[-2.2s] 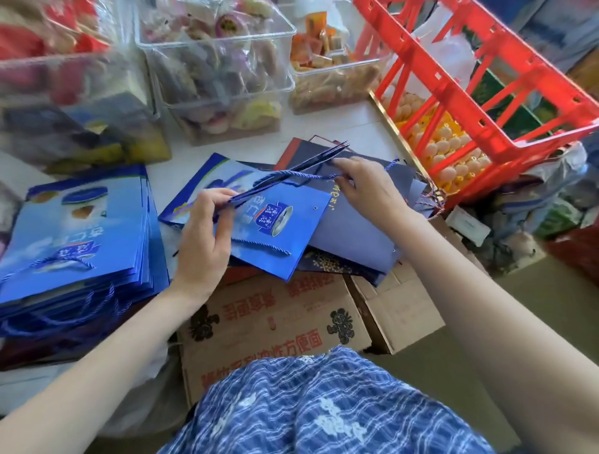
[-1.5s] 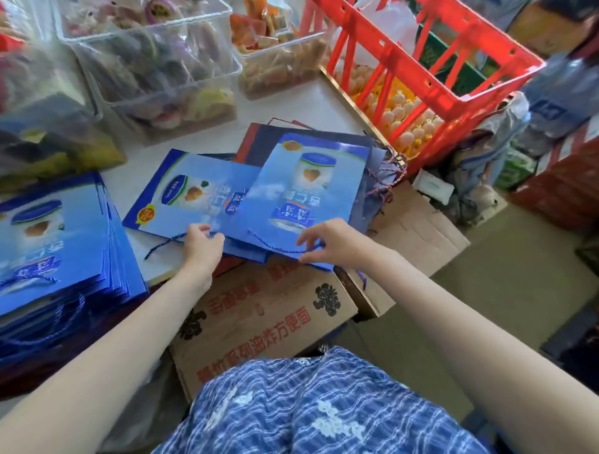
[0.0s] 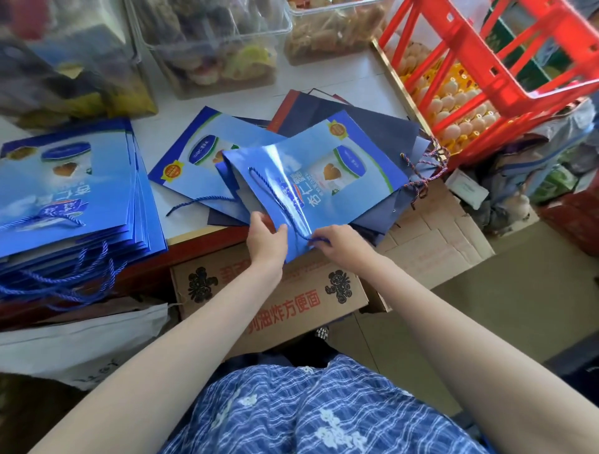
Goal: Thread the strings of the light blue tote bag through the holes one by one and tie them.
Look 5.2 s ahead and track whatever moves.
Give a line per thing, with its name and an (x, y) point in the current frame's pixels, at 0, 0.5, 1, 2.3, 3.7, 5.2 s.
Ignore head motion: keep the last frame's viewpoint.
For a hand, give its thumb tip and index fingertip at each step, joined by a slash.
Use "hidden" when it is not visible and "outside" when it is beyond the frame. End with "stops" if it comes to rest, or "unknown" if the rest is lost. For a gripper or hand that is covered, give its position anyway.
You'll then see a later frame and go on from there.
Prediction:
light blue paper tote bag with blue string handles: (314, 183) (280, 225) (309, 254) (312, 241) (326, 230) (325, 240)
left hand: (281, 222)/(272, 221) (242, 157)/(260, 137) (278, 193)/(280, 184) (289, 189)/(302, 183) (311, 187)/(312, 173) (305, 190)/(319, 180)
right hand: (314, 240)/(309, 243) (353, 81)/(355, 81) (432, 48)/(429, 42) (314, 191)/(311, 188) (313, 185)/(321, 193) (311, 200)/(331, 212)

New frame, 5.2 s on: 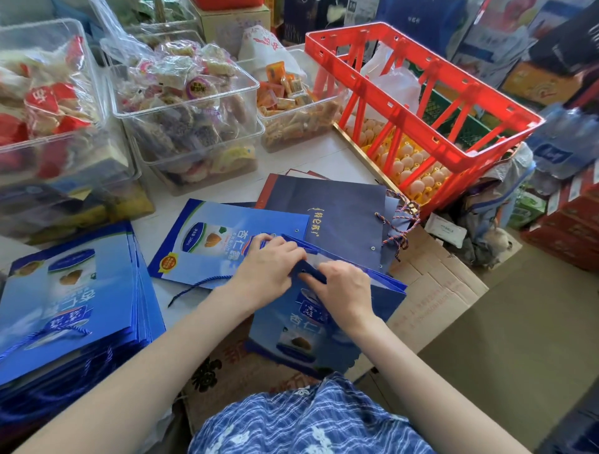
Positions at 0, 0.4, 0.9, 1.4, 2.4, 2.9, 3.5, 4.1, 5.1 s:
light blue paper tote bag with blue string handles: (318, 314) (313, 322) (324, 321) (332, 332) (312, 349) (316, 346) (310, 352) (305, 349) (298, 335)
left hand: (293, 270)/(304, 258) (296, 296)/(292, 287) (291, 299)/(289, 292) (301, 306)/(296, 304) (304, 298)/(309, 298) (340, 293)/(336, 295) (338, 290)/(335, 283) (325, 291)/(326, 282) (264, 287)/(265, 280)
right hand: (300, 277)/(319, 286) (311, 282)/(303, 284) (300, 287)/(295, 289) (324, 288)/(323, 288) (361, 312)/(356, 316) (357, 306)/(356, 307) (342, 276)/(350, 271) (341, 276)/(334, 274) (354, 183)/(345, 179)

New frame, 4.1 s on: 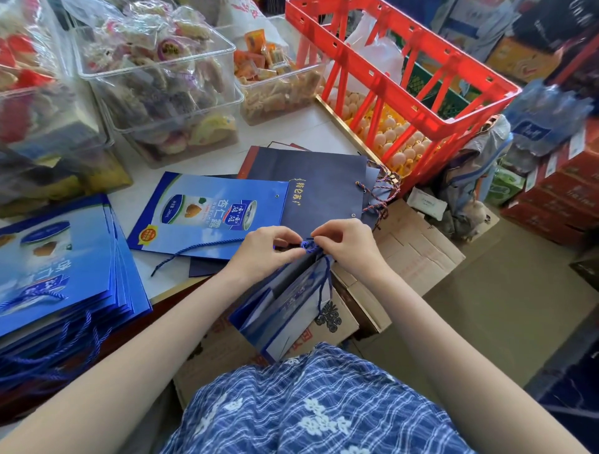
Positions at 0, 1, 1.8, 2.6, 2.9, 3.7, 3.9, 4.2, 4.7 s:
light blue paper tote bag with blue string handles: (284, 304) (276, 292) (296, 279) (296, 281) (298, 283) (296, 283) (296, 284) (296, 275) (303, 275)
left hand: (303, 249)/(304, 241) (245, 252)/(246, 245) (271, 250)/(260, 253) (260, 222)/(265, 228) (265, 220)/(272, 224) (270, 224)/(274, 226) (270, 236)/(264, 243) (279, 260)/(274, 256) (269, 272)/(270, 264)
right hand: (318, 234)/(312, 234) (327, 135)/(317, 129) (303, 228)/(300, 225) (295, 234)/(287, 232) (287, 229)/(289, 229) (277, 233)/(282, 233) (275, 241)/(290, 223) (282, 257)/(301, 254) (276, 250)/(271, 257)

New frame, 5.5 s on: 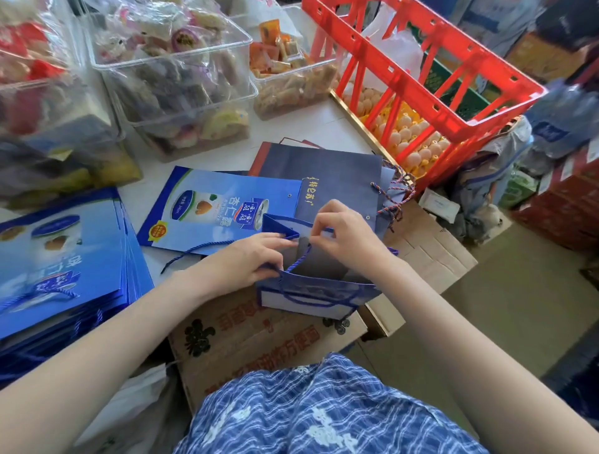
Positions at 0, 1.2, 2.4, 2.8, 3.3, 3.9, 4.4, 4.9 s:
light blue paper tote bag with blue string handles: (318, 273) (322, 326) (325, 306) (308, 298) (305, 299) (304, 303) (300, 301) (292, 299)
left hand: (279, 272)/(276, 275) (328, 286)/(339, 277) (341, 267)/(333, 269) (324, 253)/(326, 250) (334, 248)/(335, 242) (329, 246)/(329, 249) (331, 243)/(333, 242) (334, 248)/(335, 250)
right hand: (309, 237)/(312, 238) (365, 270)/(369, 278) (341, 271)/(341, 274) (339, 257)/(338, 257) (334, 248)/(328, 246) (334, 241)/(330, 238) (326, 248)/(329, 239) (319, 243)/(328, 233)

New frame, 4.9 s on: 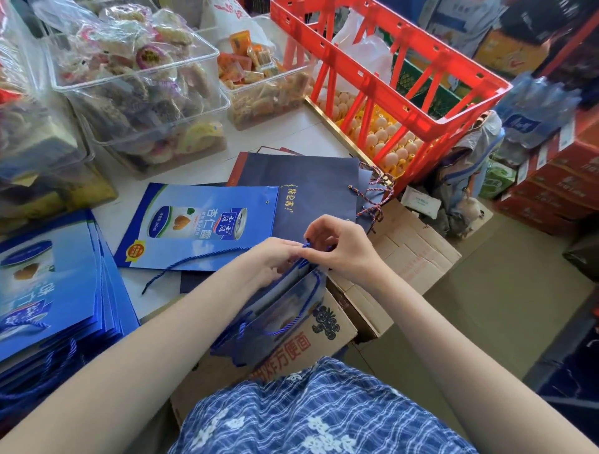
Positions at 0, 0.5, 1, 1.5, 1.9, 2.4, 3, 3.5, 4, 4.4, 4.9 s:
light blue paper tote bag with blue string handles: (271, 311) (277, 291) (270, 295) (281, 298) (289, 296) (287, 278) (276, 273) stops
left hand: (312, 256)/(313, 258) (275, 222)/(285, 226) (274, 244)/(273, 242) (237, 280)/(239, 288) (249, 273)/(251, 281) (260, 250)/(264, 263) (259, 249)/(255, 246) (259, 251)/(260, 247) (258, 242)/(254, 238) (263, 247)/(261, 243) (263, 242)/(262, 244)
right hand: (295, 252)/(303, 241) (307, 274)/(310, 241) (307, 268)/(308, 238) (277, 286)/(266, 284) (242, 280)/(250, 284) (270, 253)/(267, 253) (272, 245)/(272, 243) (268, 248)/(263, 241) (270, 243)/(261, 239) (275, 238)/(265, 236) (273, 238)/(265, 237)

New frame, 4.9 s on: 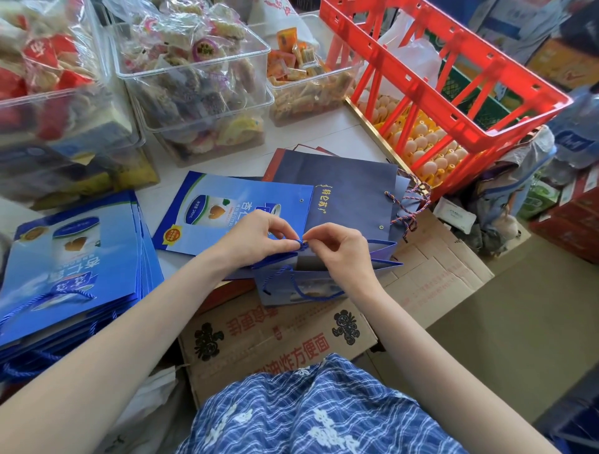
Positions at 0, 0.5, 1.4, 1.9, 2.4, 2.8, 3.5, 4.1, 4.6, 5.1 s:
light blue paper tote bag with blue string handles: (314, 271) (314, 273) (318, 275) (310, 269) (307, 283) (317, 269) (303, 269) stops
left hand: (301, 241)/(300, 243) (307, 245)/(307, 246) (271, 213)/(277, 227) (269, 215)/(269, 210) (261, 265)/(267, 262) (265, 236)/(262, 231) (287, 233)/(285, 239) (280, 248)/(279, 244) (277, 248)/(275, 247) (278, 250)/(281, 251)
right hand: (311, 238)/(303, 236) (304, 248)/(307, 229) (319, 266)/(312, 253) (298, 289)/(302, 226) (282, 286)/(264, 282) (297, 263)/(295, 264) (292, 244)/(284, 242) (288, 240)/(288, 241) (291, 245)/(280, 251) (288, 246)/(277, 246)

